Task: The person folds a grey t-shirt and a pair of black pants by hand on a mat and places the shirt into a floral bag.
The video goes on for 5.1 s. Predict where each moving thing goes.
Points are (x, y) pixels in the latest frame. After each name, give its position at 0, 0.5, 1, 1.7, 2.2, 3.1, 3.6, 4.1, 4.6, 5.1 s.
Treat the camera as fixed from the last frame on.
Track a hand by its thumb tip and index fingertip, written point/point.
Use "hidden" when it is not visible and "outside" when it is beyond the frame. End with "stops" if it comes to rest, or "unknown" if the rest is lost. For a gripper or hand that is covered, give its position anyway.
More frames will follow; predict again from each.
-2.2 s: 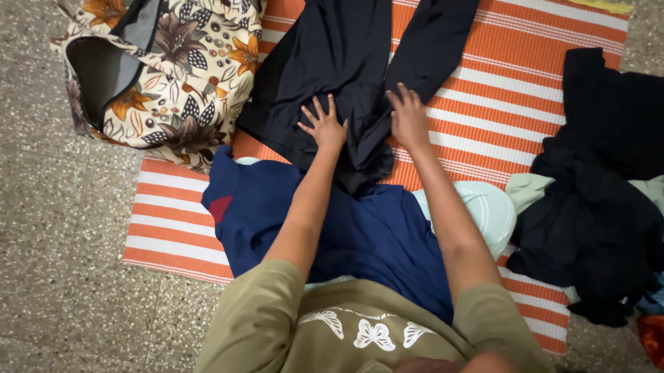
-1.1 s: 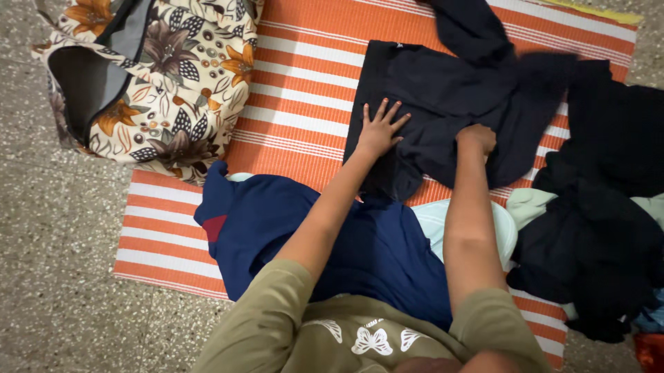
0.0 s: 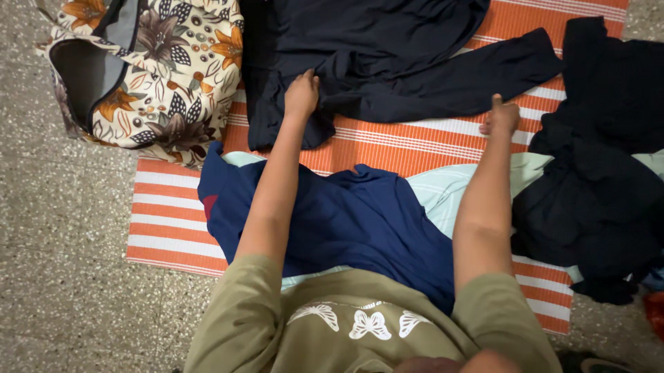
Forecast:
black pants: (379, 62) (385, 71) (386, 72) (380, 57) (379, 82) (375, 76) (381, 71) (368, 67) (373, 69) (389, 72)
left hand: (315, 81)/(312, 72) (338, 137)/(346, 90) (319, 102)/(329, 93) (306, 92)/(313, 85) (341, 111)/(335, 95) (323, 83)/(310, 63) (417, 113)/(428, 77) (407, 68)/(403, 70) (379, 104)/(375, 86) (367, 56)/(369, 48)
right hand: (494, 95)/(492, 110) (598, 119)/(588, 95) (598, 99)/(589, 92) unknown

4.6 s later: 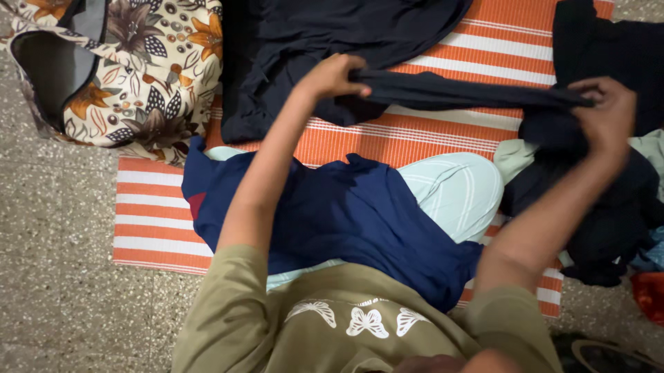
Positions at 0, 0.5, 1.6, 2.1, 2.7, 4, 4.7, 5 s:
black pants: (358, 57) (375, 59) (395, 59) (387, 64) (397, 70) (394, 66) (378, 65) (377, 64)
left hand: (364, 93)/(360, 75) (350, 43)/(352, 34) (311, 75)/(296, 51) (368, 112)/(365, 83) (380, 129)/(384, 98) (343, 92)/(335, 69) stops
right hand: (576, 111)/(573, 93) (594, 88)/(597, 76) (549, 87)/(567, 73) (601, 76)/(607, 70) (626, 96)/(630, 102) (339, 90)/(338, 68) (477, 65)/(501, 54) (400, 66)/(412, 42)

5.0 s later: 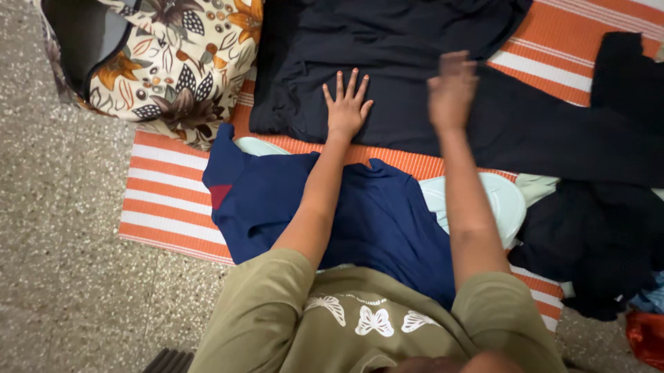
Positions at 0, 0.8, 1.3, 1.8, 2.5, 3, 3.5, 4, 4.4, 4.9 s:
black pants: (410, 78) (422, 74) (421, 75) (421, 75) (429, 77) (423, 75) (444, 62) (445, 69) (446, 67) (454, 63)
right hand: (433, 83)/(450, 60) (505, 91)/(528, 79) (531, 11)/outside (531, 23)/(531, 12) (550, 69)/(548, 69) (506, 9)/(513, 2) unknown

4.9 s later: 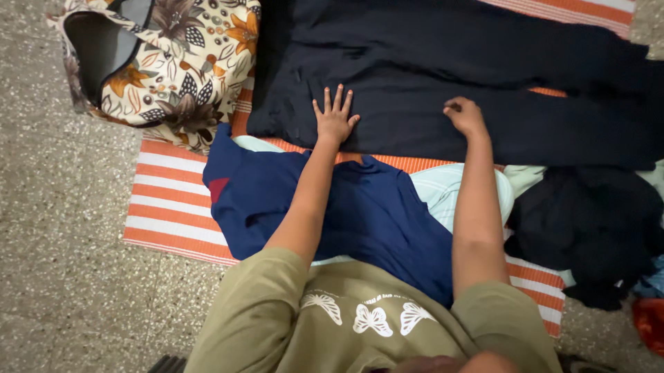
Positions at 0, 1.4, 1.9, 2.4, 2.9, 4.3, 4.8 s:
black pants: (425, 78) (454, 76) (453, 72) (441, 77) (424, 80) (412, 63) (416, 69)
left hand: (358, 117)/(350, 91) (316, 116)/(312, 111) (293, 104)/(296, 96) (279, 102)/(279, 96) (285, 136)/(276, 135) (323, 107)/(306, 61) (308, 68)/(298, 45)
right hand: (445, 109)/(447, 103) (515, 128)/(510, 134) (545, 122)/(537, 114) (580, 128)/(565, 118) (628, 123)/(618, 104) (484, 104)/(478, 100) (484, 90)/(482, 91)

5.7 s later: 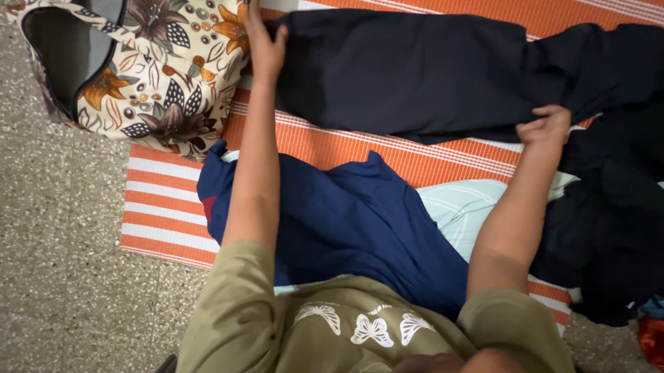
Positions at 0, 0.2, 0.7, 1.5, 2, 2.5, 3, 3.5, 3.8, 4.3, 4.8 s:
black pants: (436, 75) (441, 78) (438, 78) (444, 79) (448, 79) (450, 81) (451, 84) (445, 82) (441, 83) (437, 85) (446, 84)
left hand: (282, 31)/(257, 2) (287, 55)/(253, 32) (284, 25)/(268, 6) (332, 62)/(316, 33) (368, 69)/(360, 38) (396, 105)/(393, 77) (389, 108)/(386, 79) (352, 75)/(340, 52) (310, 59)/(293, 37) (303, 64)/(270, 58) (303, 39)/(303, 43)
right hand: (540, 101)/(529, 94) (535, 93)/(519, 89) (558, 102)/(556, 96) (573, 104)/(563, 107) (588, 106)/(575, 101) (568, 89)/(593, 78) (438, 91)/(449, 68) (485, 83)/(501, 63) (485, 86)/(501, 65) (498, 89)/(512, 70) (484, 84)/(497, 64)

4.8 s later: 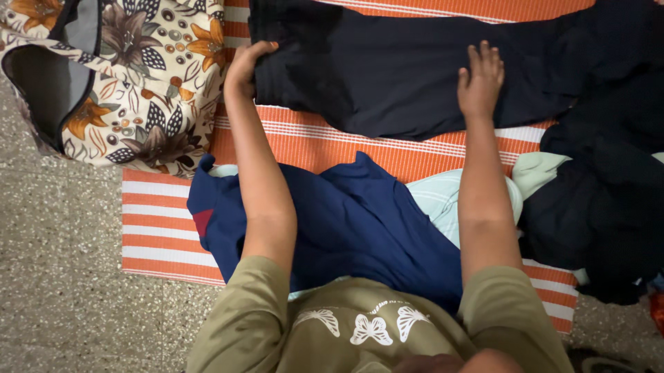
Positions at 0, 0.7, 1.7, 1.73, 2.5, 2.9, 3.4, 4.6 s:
black pants: (420, 75) (428, 73) (464, 68) (463, 68) (465, 70) (456, 67) (454, 65) (467, 78)
left hand: (271, 46)/(273, 50) (288, 40)/(280, 29) (369, 92)/(355, 63) (369, 91)/(355, 63) (351, 116)/(340, 92) (347, 146)/(336, 123) (341, 109)/(337, 100) (337, 83)/(319, 79)
right hand: (462, 70)/(471, 48) (324, 75)/(312, 66) (394, 81)/(418, 60) (395, 82)/(419, 61) (384, 61)/(396, 32) (332, 41)/(337, 20) (340, 17)/(339, 4) (374, 88)/(376, 63)

